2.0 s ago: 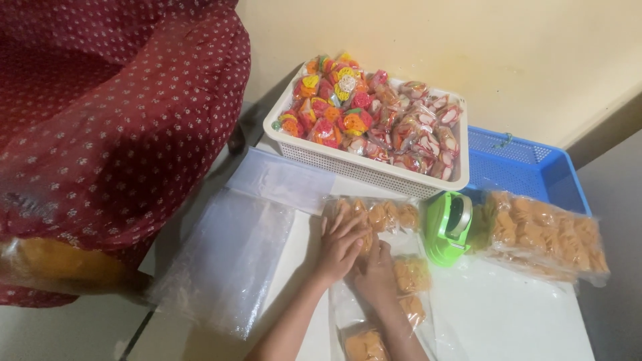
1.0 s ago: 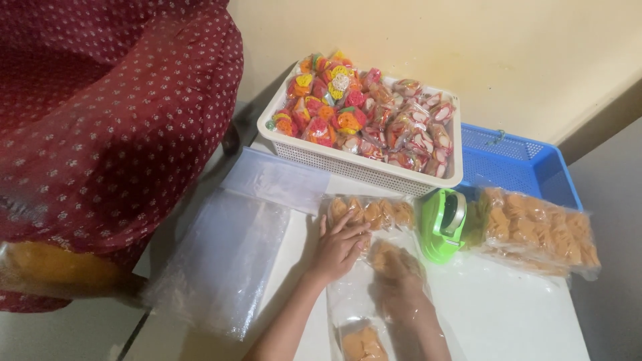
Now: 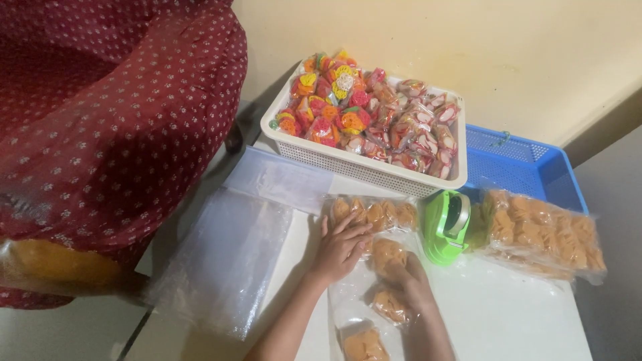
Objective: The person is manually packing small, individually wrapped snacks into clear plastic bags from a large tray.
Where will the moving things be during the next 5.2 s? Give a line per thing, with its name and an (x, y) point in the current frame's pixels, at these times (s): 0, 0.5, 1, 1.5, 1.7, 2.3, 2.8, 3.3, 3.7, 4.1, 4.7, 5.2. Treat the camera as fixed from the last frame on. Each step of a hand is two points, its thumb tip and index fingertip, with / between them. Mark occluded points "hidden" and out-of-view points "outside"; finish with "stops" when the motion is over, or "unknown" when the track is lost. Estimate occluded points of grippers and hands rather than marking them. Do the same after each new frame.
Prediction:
small wrapped orange snack packet: (388, 258) (388, 261) (395, 264) (382, 256) (381, 255) (378, 248) hidden hidden hidden hidden hidden hidden
small wrapped orange snack packet: (389, 305) (389, 305) (389, 305) (389, 305) (389, 305) (389, 305) (389, 305) (401, 287) (411, 272) (410, 260) (415, 250) (426, 247)
left hand: (364, 241)/(375, 239) (364, 241)/(375, 237) (364, 241)/(374, 239) (367, 243)/(377, 236) (373, 248)/(384, 235) (377, 253)/(385, 243) (387, 249)/(394, 243) (386, 248)/(392, 243) (385, 249)/(392, 243) (385, 249)/(393, 244) (388, 252)/(396, 241) (397, 254)/(405, 240)
right hand: (388, 260)/(390, 261) (421, 316)/(399, 266) (388, 269)/(389, 250) (379, 270)/(387, 246) (380, 281)/(389, 244) (375, 255)/(382, 232) (386, 260)/(385, 243) (371, 306)/(362, 287) (380, 285)/(382, 280) (387, 263)/(397, 248) (390, 266)/(388, 247) (379, 265)/(382, 231)

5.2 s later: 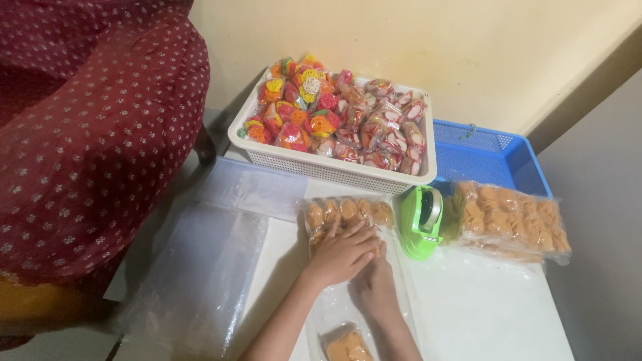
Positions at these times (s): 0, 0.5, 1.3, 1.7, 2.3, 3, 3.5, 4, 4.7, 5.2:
small wrapped orange snack packet: (347, 347) (347, 347) (347, 347) (347, 347) (347, 347) (355, 314) (369, 278) (387, 280) (388, 272) (396, 267)
right hand: (355, 266)/(356, 231) (351, 261)/(367, 232) (370, 249)/(366, 231) (366, 253)/(367, 232) (361, 278)/(366, 268) (354, 312)/(355, 294) (358, 293)/(376, 260) (373, 276)/(389, 276) (382, 272)/(387, 265) (389, 274)/(405, 272)

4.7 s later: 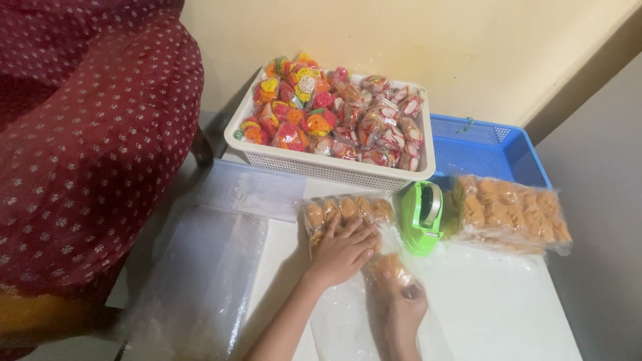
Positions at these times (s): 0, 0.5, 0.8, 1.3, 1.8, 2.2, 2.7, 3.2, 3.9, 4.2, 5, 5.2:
small wrapped orange snack packet: (389, 270) (397, 264) (391, 248) (391, 239) (392, 232) stops
left hand: (372, 250)/(380, 236) (373, 251)/(380, 235) (374, 251)/(381, 236) (375, 254)/(382, 238) (315, 220)/(308, 198) (317, 228)/(310, 205) (319, 230)/(310, 206) (323, 235)/(313, 207) (325, 236)/(321, 208) stops
right hand: (383, 270)/(388, 263) (390, 272)/(406, 269) (384, 275)/(399, 266) (376, 279)/(392, 248) (359, 268)/(361, 271) (340, 267)/(337, 265) (326, 271)/(327, 268) (321, 277)/(317, 261) (356, 259)/(360, 265) (362, 258)/(370, 260) (372, 260)/(392, 239) (368, 260)/(392, 234)

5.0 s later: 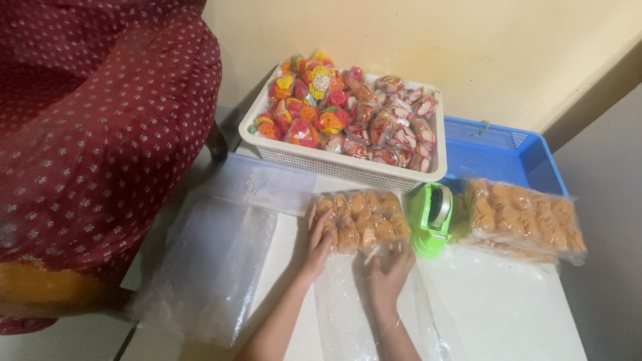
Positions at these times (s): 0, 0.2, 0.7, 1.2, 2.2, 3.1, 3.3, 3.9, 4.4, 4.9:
right hand: (379, 258)/(400, 238) (375, 258)/(399, 234) (371, 263)/(378, 245) (362, 259)/(361, 253) (367, 248)/(372, 246) (367, 247)/(393, 227) (369, 246)/(386, 230) (386, 252)/(397, 247) (385, 255)/(393, 250) (368, 252)/(376, 254)

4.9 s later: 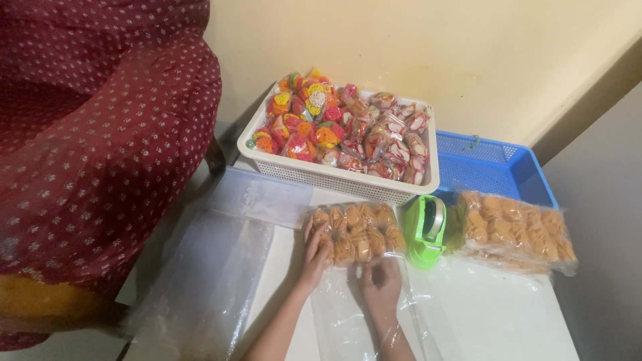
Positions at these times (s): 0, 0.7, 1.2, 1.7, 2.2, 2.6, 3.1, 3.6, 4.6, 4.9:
clear plastic bag of orange snacks: (361, 268) (361, 268) (361, 270) (364, 272) (370, 271) (368, 274) (369, 276) (370, 276) (370, 280) (370, 281)
left hand: (329, 241)/(329, 221) (328, 239)/(330, 221) (328, 241)/(329, 222) (386, 243)/(397, 226) (389, 257)/(402, 246) (389, 259)/(400, 246) (390, 262)/(400, 247) (388, 262)/(400, 247) (325, 310)/(347, 293) (332, 329)/(354, 307)
right hand: (363, 263)/(372, 265) (341, 272)/(344, 266) (328, 285)/(326, 270) (354, 266)/(405, 250) (352, 267)/(385, 243) (383, 284)/(392, 267) (358, 285)/(354, 275) (351, 288)/(349, 275) (435, 353)/(418, 344) (499, 352)/(502, 355)

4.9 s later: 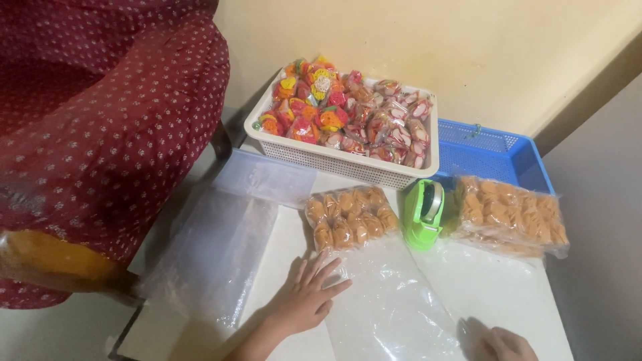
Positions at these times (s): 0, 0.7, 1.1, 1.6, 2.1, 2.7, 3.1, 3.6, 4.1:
clear plastic bag of orange snacks: (367, 258) (364, 257) (389, 252) (386, 248) (374, 254) (372, 260) (374, 257) (387, 241) (386, 234)
small wrapped orange snack packet: (358, 231) (357, 231) (363, 246) (373, 270) (374, 269) (373, 267) (373, 265) stops
small wrapped orange snack packet: (373, 227) (372, 228) (381, 246) (395, 275) (395, 274) (394, 273) (393, 273) (393, 272) (395, 267)
small wrapped orange snack packet: (389, 221) (387, 222) (399, 242) (418, 273) hidden hidden hidden (413, 274) (416, 269)
left hand: (330, 300)/(351, 282) (333, 289)/(344, 277) (327, 212)/(342, 213) (321, 192)/(337, 192) (355, 262)/(354, 236) (357, 264)/(359, 260) (357, 265)/(360, 249) (333, 182)/(338, 182) (331, 151)/(344, 153)
right hand: (488, 330)/(492, 333) (431, 281)/(437, 275) (488, 245)/(486, 244) (490, 254)/(490, 235) (396, 275)/(396, 251) (381, 271)/(392, 241) (383, 273)/(393, 262) (494, 211)/(499, 209) (533, 174)/(511, 190)

